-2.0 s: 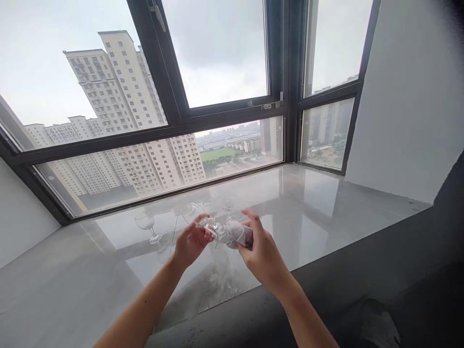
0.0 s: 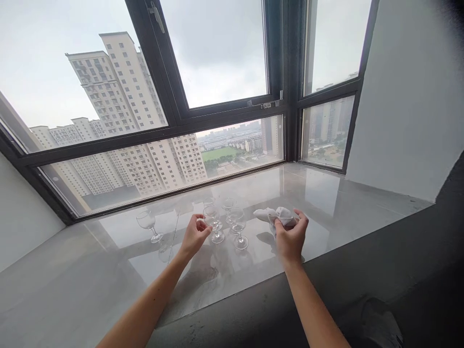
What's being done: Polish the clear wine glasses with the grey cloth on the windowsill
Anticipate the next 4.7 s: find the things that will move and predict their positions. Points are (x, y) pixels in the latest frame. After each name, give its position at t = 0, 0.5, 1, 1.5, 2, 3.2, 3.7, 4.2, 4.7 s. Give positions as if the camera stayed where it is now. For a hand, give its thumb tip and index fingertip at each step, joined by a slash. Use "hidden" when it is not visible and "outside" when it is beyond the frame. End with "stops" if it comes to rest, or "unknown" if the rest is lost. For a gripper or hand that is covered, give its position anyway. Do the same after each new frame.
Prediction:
grey cloth: (277, 217) (277, 219) (273, 219) (271, 217) (271, 219) (271, 220) (275, 219) (284, 211) (266, 234)
clear wine glass: (149, 224) (149, 224) (151, 224) (166, 220) (169, 220) (174, 221) (177, 220) (235, 236) (234, 235)
left hand: (211, 226)/(206, 220) (158, 217)/(142, 215) (165, 218)/(144, 225) (175, 219)/(161, 220) (180, 217)/(171, 217) (183, 220)/(176, 218) (184, 219)/(177, 214) (230, 240)/(232, 225) (226, 243)/(228, 229)
right hand: (277, 217)/(295, 210) (274, 219)/(294, 209) (273, 219)/(288, 210) (273, 220)/(282, 208) (275, 221)/(283, 209) (275, 220)/(283, 211) (279, 219)/(288, 212) (289, 211)/(303, 197) (267, 245)/(272, 215)

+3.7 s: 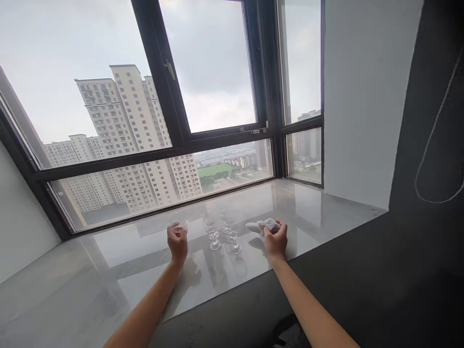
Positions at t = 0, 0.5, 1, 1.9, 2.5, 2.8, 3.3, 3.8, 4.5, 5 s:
grey cloth: (264, 227) (266, 216) (252, 234) (240, 265) (249, 247) (270, 236) (268, 243) stops
clear wine glass: (178, 230) (229, 240) (229, 240) (228, 255) (227, 245) (211, 231) (216, 233) (223, 234) (218, 233) (217, 233)
left hand: (185, 229)/(179, 224) (226, 244)/(227, 230) (222, 248)/(224, 235) (231, 262)/(237, 252) (226, 254)/(229, 239) (215, 238)/(214, 228) (220, 242)/(220, 231) (226, 244)/(225, 235) (225, 242)/(223, 232) (227, 239)/(221, 232)
right hand: (266, 227)/(274, 221) (269, 215)/(279, 205) (253, 242)/(256, 219) (245, 278)/(233, 239) (254, 248)/(251, 227) (273, 235)/(277, 226) (272, 248)/(274, 232) stops

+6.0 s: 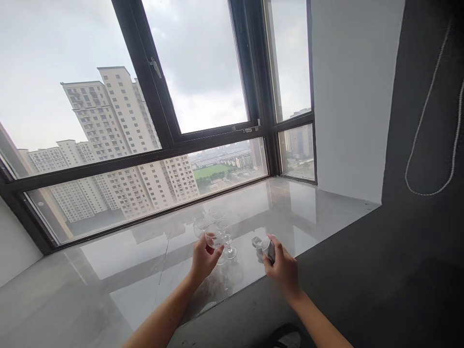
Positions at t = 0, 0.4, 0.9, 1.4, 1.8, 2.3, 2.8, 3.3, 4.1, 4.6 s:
clear wine glass: (214, 240) (211, 240) (213, 245) (215, 246) (214, 246) (214, 246) (215, 247) (213, 247) (148, 251) (150, 244)
left hand: (221, 246)/(216, 240) (215, 241)/(211, 237) (216, 245)/(212, 241) (218, 246)/(216, 242) (216, 247)/(215, 242) (217, 248)/(215, 243) (217, 250)/(216, 247) (216, 250)/(215, 247) (154, 251)/(153, 250) (156, 253)/(152, 252)

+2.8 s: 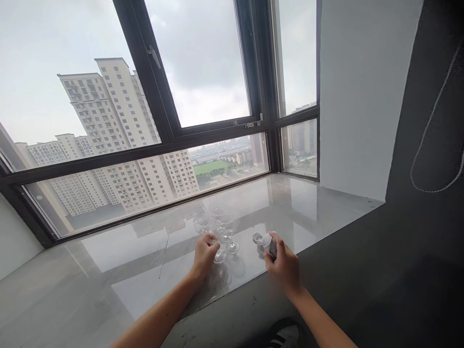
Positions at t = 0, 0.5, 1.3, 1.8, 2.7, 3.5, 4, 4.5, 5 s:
clear wine glass: (202, 225) (202, 225) (202, 225) (202, 225) (166, 253) (140, 252) stops
clear wine glass: (215, 243) (214, 242) (148, 245) (150, 239) stops
clear wine glass: hidden hidden (203, 221) (203, 221) (203, 221) (203, 221) (202, 221) (166, 262) (122, 276)
left hand: (218, 245)/(217, 242) (217, 245)/(216, 243) (154, 245)/(153, 244) (156, 247)/(152, 246) (175, 272)/(175, 258) (154, 277)/(152, 270) (213, 240)/(210, 232) (183, 290)/(184, 274) (141, 304)/(143, 289)

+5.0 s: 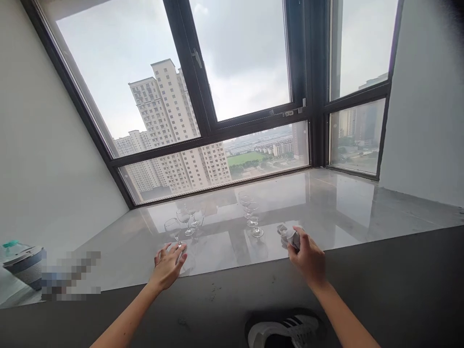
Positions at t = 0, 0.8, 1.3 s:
grey cloth: (289, 237) (290, 245) (317, 246)
right hand: (293, 240)/(295, 229) (292, 249)/(294, 235) (316, 252)/(326, 239)

